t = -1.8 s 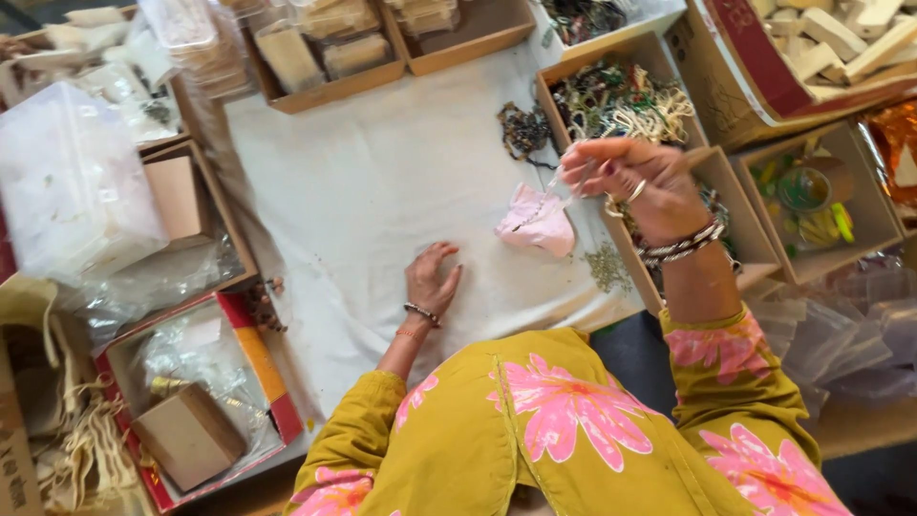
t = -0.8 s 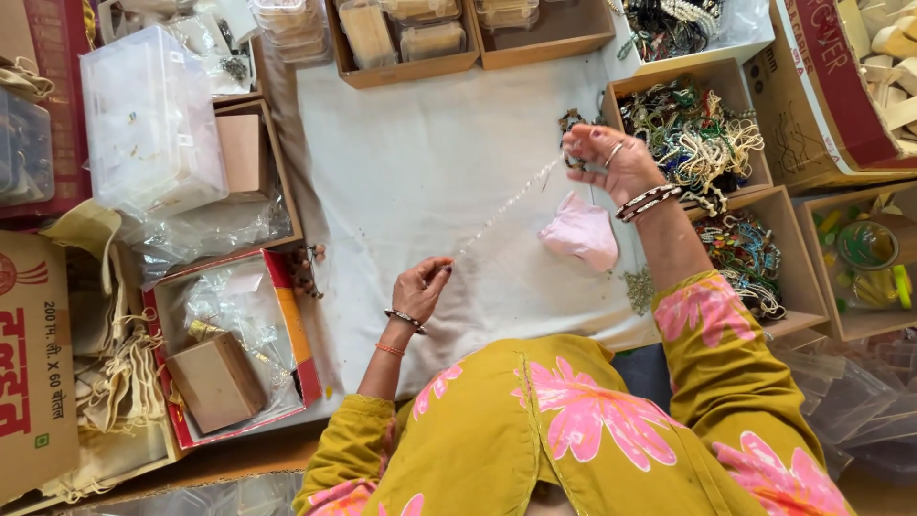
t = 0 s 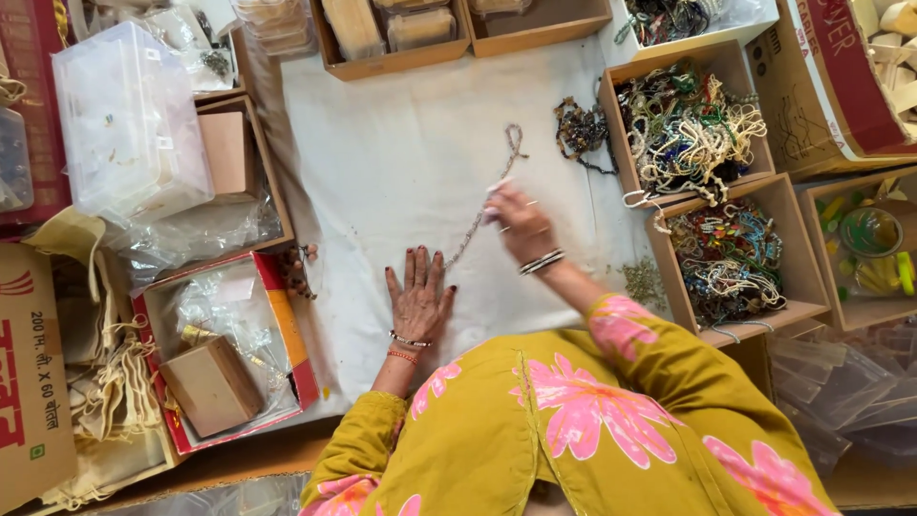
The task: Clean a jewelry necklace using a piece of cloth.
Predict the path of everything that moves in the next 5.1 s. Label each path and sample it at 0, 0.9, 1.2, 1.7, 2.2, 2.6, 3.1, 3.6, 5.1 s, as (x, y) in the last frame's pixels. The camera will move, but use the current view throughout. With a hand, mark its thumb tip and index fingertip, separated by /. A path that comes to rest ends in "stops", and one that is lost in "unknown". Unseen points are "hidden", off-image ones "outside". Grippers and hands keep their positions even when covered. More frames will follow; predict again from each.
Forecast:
thin beaded necklace: (487, 201) (497, 237) (496, 240) (491, 241) (508, 234) (493, 244) (521, 229) (484, 240) (454, 238)
pink cloth: (496, 201) (551, 186) (514, 197) (540, 193) (446, 253) (561, 191) (469, 241) (592, 185) (485, 223)
left hand: (449, 286)/(436, 254) (427, 276)/(426, 270) (417, 278)/(413, 273) (414, 278)/(410, 274) (414, 276)/(410, 272) (412, 275)/(409, 273) (384, 269)/(381, 267) stops
right hand: (499, 217)/(490, 212) (566, 203)/(556, 190) (525, 214)/(516, 197) (566, 215)/(537, 191) (464, 267)/(443, 253) (580, 217)/(552, 197) (485, 265)/(459, 250) (596, 210)/(585, 191) (508, 235)/(494, 224)

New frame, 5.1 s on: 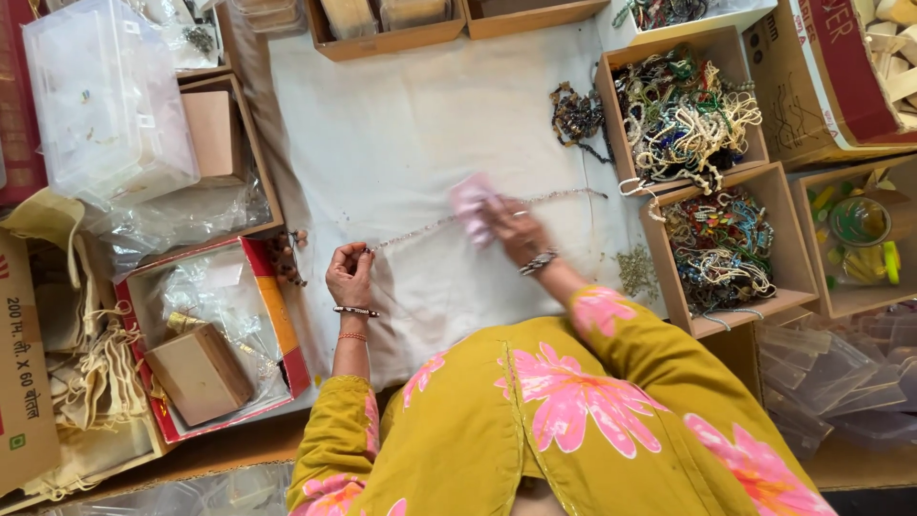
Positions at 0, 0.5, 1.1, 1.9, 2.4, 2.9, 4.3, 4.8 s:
thin beaded necklace: (444, 221) (476, 220) (478, 220) (441, 227) (484, 224) (455, 226) (476, 225) (439, 231)
pink cloth: (477, 205) (523, 187) (534, 191) (473, 209) (528, 187) (488, 209) (526, 185) (474, 213)
right hand: (499, 219)/(485, 207) (533, 207)/(516, 189) (559, 207)/(542, 192) (507, 227)/(485, 217) (537, 206)/(530, 192) (524, 222)/(502, 209) (536, 201)/(525, 184) (512, 231)/(488, 217)

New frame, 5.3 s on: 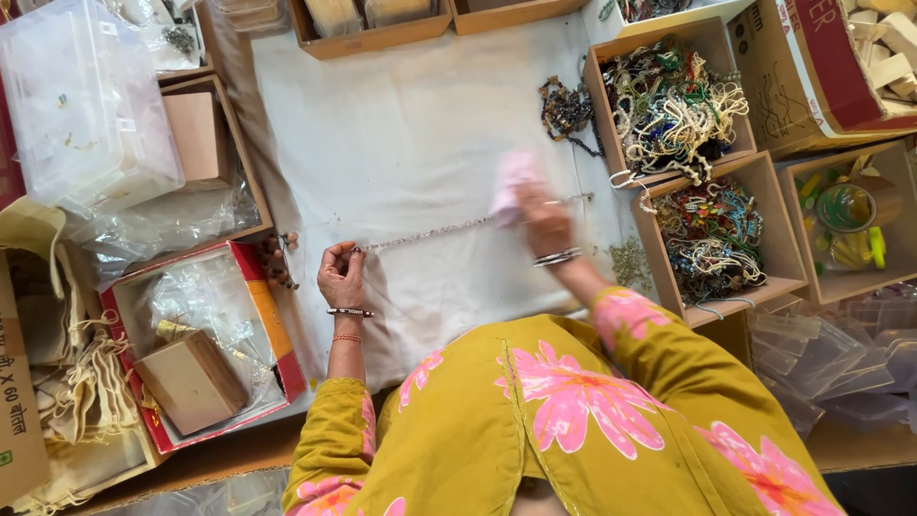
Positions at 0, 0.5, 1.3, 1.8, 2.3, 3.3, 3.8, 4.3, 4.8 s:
thin beaded necklace: (467, 224) (448, 224) (486, 221) (470, 225) (469, 224) (468, 226) (471, 239) (474, 233) (469, 243)
pink cloth: (516, 185) (480, 203) (437, 231) (573, 198) (531, 256) (513, 278) stops
left hand: (357, 250)/(352, 244) (356, 251)/(351, 246) (354, 251)/(349, 245) (357, 249)/(352, 244) (345, 250)/(338, 237) (448, 236)/(456, 220) (465, 244)/(473, 221) (459, 245)/(468, 222) (468, 262)/(472, 237)
right hand: (528, 203)/(516, 185) (517, 220)/(495, 203) (456, 246)/(432, 231) (594, 222)/(571, 208) (540, 261)/(534, 251) (487, 236)/(483, 230) (481, 241)/(478, 233) (492, 230)/(487, 231) (496, 229)/(490, 232)

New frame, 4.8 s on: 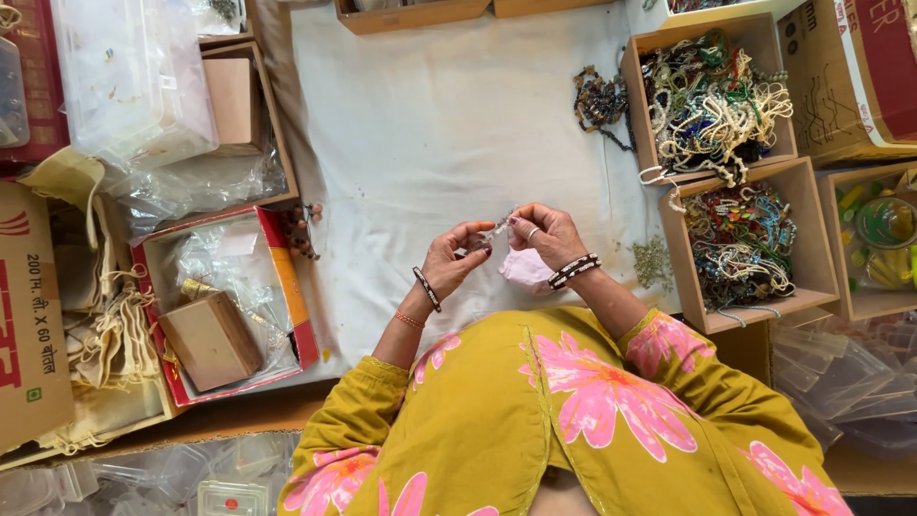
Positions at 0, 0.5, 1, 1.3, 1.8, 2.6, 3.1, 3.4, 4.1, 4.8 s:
thin beaded necklace: (490, 232) (492, 230) (493, 234) (494, 233) (487, 230) (496, 219) (503, 220) (469, 225) (481, 257) (511, 238)
left hand: (487, 250)/(493, 226) (485, 235)/(494, 233) (486, 237)/(495, 241) (486, 243)/(495, 244) (464, 249)/(468, 251) (500, 242)/(501, 222) (500, 233)/(509, 227) (470, 224)/(479, 224) (467, 224)/(477, 240) (497, 250)/(500, 238)
right hand: (518, 219)/(512, 223) (511, 232)/(503, 223) (500, 234)/(495, 220) (507, 225)/(506, 225) (536, 203)/(531, 210) (509, 227)/(500, 220) (503, 232)/(495, 227) (491, 248)/(483, 265) (506, 207)/(498, 202) (510, 206)/(494, 223)

